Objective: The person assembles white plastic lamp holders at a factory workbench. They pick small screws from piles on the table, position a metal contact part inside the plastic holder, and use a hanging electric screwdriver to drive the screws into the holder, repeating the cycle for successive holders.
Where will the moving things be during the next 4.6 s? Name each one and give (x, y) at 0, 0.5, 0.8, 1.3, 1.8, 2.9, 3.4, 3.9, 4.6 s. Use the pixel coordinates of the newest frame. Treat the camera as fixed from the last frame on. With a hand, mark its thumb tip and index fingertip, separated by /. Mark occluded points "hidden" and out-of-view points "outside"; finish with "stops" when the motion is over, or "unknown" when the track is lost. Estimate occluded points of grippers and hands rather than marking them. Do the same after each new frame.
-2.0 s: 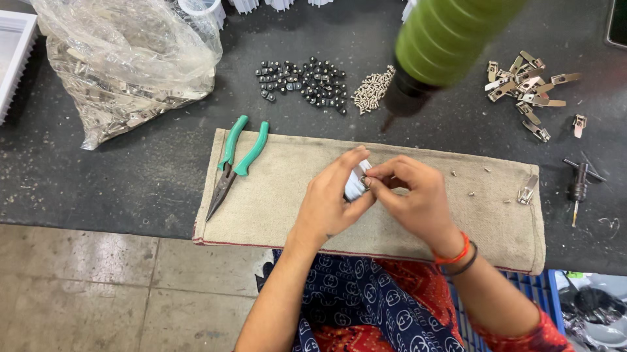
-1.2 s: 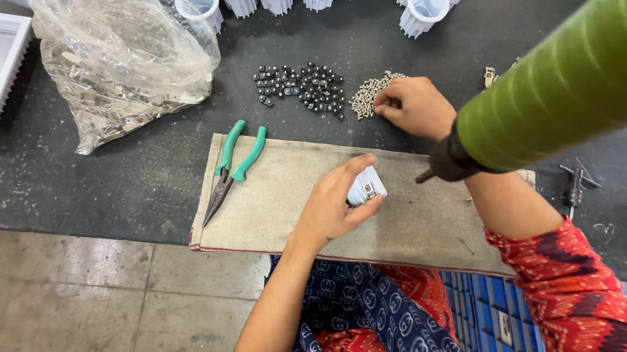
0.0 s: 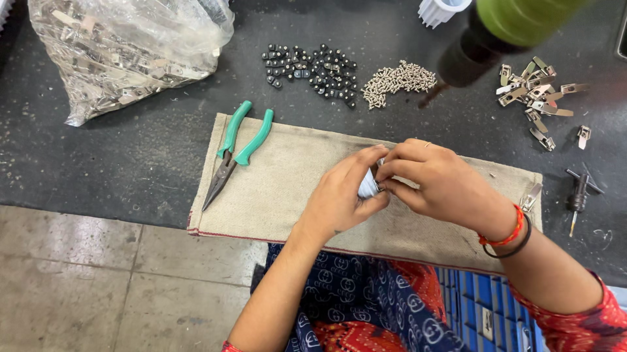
white plastic lamp holder: (368, 183) (370, 183) (371, 182) (370, 182) (370, 183) (375, 176) (374, 177) (376, 178) (382, 179)
green electric screwdriver: (505, 24) (505, 24) (505, 24) (505, 24) (505, 24) (548, 84) (559, 134) (549, 149) (546, 169)
left hand: (385, 196)/(381, 148) (389, 196)/(383, 147) (389, 196)/(383, 148) (388, 195)/(382, 147) (387, 194)/(380, 147) (390, 184)/(375, 144) (391, 185)/(376, 146) (393, 187)/(377, 146) (396, 187)/(381, 148)
right hand: (388, 190)/(384, 180) (391, 190)/(389, 180) (393, 192)/(384, 178) (390, 188)/(385, 182) (386, 176)/(388, 170) (499, 138)/(520, 121) (498, 127)/(509, 124) (490, 136)/(509, 129) (482, 151)/(513, 142)

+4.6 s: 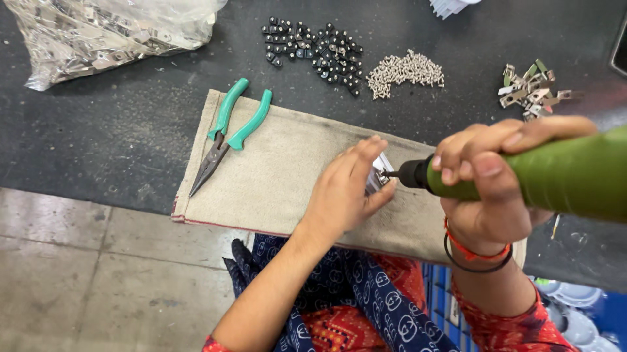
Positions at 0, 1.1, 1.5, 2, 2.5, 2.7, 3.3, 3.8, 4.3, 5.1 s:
white plastic lamp holder: (379, 172) (359, 181) (366, 197) (364, 174) (366, 173) (364, 173) (358, 175) (357, 172) (356, 174) (352, 174)
green electric screwdriver: (549, 174) (567, 126) (583, 138) (573, 142) (559, 138) (601, 89) (561, 56) stops
metal spring clip: (381, 177) (348, 197) hidden hidden hidden hidden hidden hidden hidden hidden
left hand: (392, 181)/(381, 140) (371, 203)/(351, 156) (379, 214)/(371, 168) (375, 192)/(363, 138) (378, 195)/(369, 140) (382, 188)/(363, 138) (374, 185)/(358, 142) (373, 183)/(356, 135) (373, 188)/(354, 139) (364, 187)/(350, 142)
right hand: (492, 152)/(523, 145) (505, 132)/(521, 115) (497, 143)/(521, 127) (460, 144)/(484, 131) (449, 144)/(476, 129) (459, 146)/(465, 110) (503, 70)/(508, 28) (483, 80)/(485, 65) (371, 185)/(379, 174) (365, 188)/(372, 171)

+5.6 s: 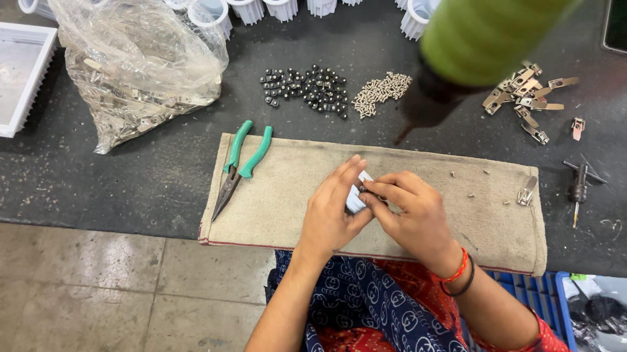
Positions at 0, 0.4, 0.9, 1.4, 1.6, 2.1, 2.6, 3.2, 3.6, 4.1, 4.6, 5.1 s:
white plastic lamp holder: (357, 194) (367, 187) (363, 194) (359, 196) (358, 196) (360, 196) (367, 192) (367, 193) stops
green electric screwdriver: (475, 44) (475, 44) (475, 44) (475, 44) (475, 44) (475, 44) (440, 46) (509, 128) (502, 131) (499, 137) (499, 142) (498, 158)
metal spring clip: (362, 188) (370, 187) (366, 194) (369, 193) (369, 195) (372, 194) (370, 188) (374, 190) stops
left hand: (369, 203)/(361, 161) (380, 194)/(369, 158) (376, 200)/(367, 166) (378, 203)/(371, 164) (378, 202)/(371, 162) (378, 199)/(370, 159) (382, 194)/(367, 161) (384, 195)/(368, 162) (386, 195)/(369, 162) (387, 194)/(369, 161) (387, 194)/(372, 159) (388, 201)/(371, 163)
right hand: (366, 199)/(368, 184) (395, 121)/(389, 110) (377, 111)/(384, 110) (378, 203)/(374, 190) (379, 200)/(374, 190) (379, 189)/(379, 184) (499, 71)/(507, 34) (449, 133)/(470, 113) (444, 136)/(465, 117) (441, 145)/(464, 122) (431, 152)/(456, 128) (428, 171)/(450, 142)

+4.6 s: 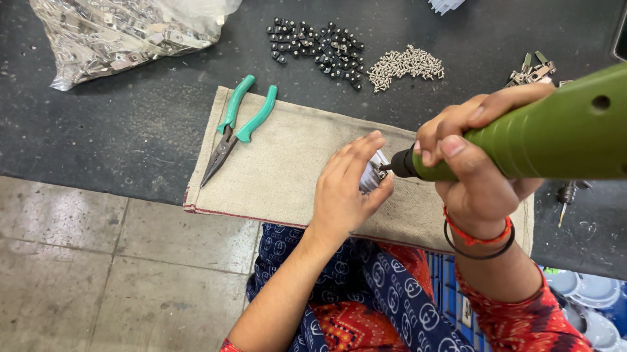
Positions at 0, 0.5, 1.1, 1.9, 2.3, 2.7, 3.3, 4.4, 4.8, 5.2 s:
white plastic lamp holder: (373, 172) (373, 174) (372, 169) (366, 162) stops
green electric screwdriver: (539, 137) (542, 157) (564, 68) outside outside (558, 135) (546, 143) (537, 126) (535, 129) (533, 100)
left hand: (389, 177)/(380, 138) (388, 184)/(378, 142) (390, 184)/(372, 140) (379, 167)/(360, 131) (382, 168)/(356, 127) (388, 170)/(364, 131) (390, 169)/(366, 131) (388, 171)/(372, 133) (388, 174)/(373, 135) (390, 178)/(373, 139)
right hand: (458, 138)/(492, 115) (454, 158)/(484, 130) (559, 123)/(529, 47) outside outside outside/(575, 93) outside/(606, 80) outside/(569, 68) outside/(567, 68) outside/(551, 51)

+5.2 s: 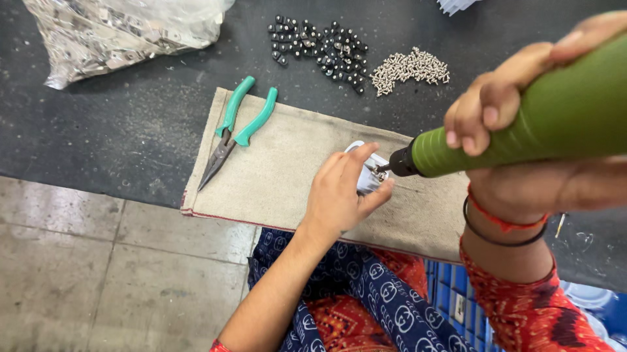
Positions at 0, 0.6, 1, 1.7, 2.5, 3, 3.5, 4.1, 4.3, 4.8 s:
white plastic lamp holder: (368, 169) (364, 167) (357, 165) (359, 167) (376, 197) (387, 197) (388, 198) (391, 198) (387, 197) (398, 188)
green electric screwdriver: (539, 117) (414, 7) stops
metal spring clip: (377, 172) (375, 171) (380, 174) (432, 162) (438, 173) stops
T-handle tap wrench: hidden (573, 198) (573, 198) (573, 198) (573, 198) (594, 214) (455, 197) (437, 216) stops
left hand: (389, 182)/(374, 143) (377, 182)/(362, 133) (371, 181)/(359, 132) (368, 180)/(357, 131) (382, 218)/(384, 163) (393, 215)/(390, 165) (397, 218)/(393, 167) (397, 220)/(396, 168) (394, 218)/(393, 167) (407, 211)/(402, 159)
right hand: outside/(561, 69) (412, 154)/(431, 131) (368, 175)/(374, 156) (426, 167)/(424, 149) (565, 185)/(582, 182) (614, 218)/(592, 203) (508, 188)/(462, 211) (446, 249)/(423, 210) (433, 294)/(411, 218) (416, 245)/(444, 201)

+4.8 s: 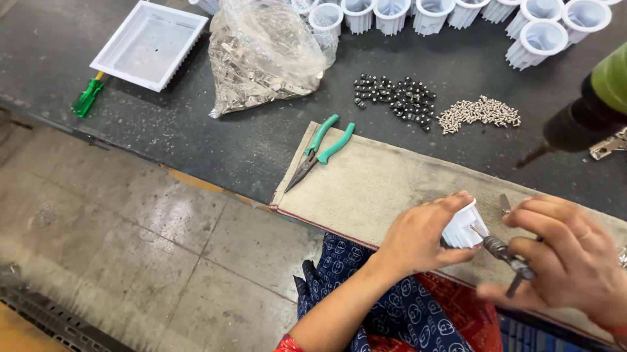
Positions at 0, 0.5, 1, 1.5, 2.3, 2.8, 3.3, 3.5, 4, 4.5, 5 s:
white plastic lamp holder: (464, 225) (455, 230) (447, 229) (444, 224) (459, 238) (440, 241) (426, 252) (426, 267) (420, 294) (421, 286) (426, 278)
T-handle tap wrench: (507, 256) (506, 242) (497, 228) (487, 213) (475, 247) (483, 278) (465, 284) (461, 307) (451, 311) (458, 305) (450, 311)
left hand: (474, 251)/(469, 195) (464, 253)/(459, 197) (459, 250)/(450, 197) (460, 250)/(451, 192) (467, 259)/(463, 205) (411, 224)/(441, 212) (394, 203)/(418, 215) (422, 244)/(425, 249) (411, 269)/(424, 272) (405, 285)/(438, 250) (416, 304)/(438, 273)
right hand: (480, 283)/(515, 238) (488, 247)/(527, 233) (485, 241)/(454, 213) (443, 296)/(480, 237) (490, 292)/(482, 257) (508, 316)/(498, 286) (468, 309)/(478, 300) (447, 308)/(448, 293) (441, 310)/(438, 298) (454, 307)/(451, 297) (439, 317)/(437, 306)

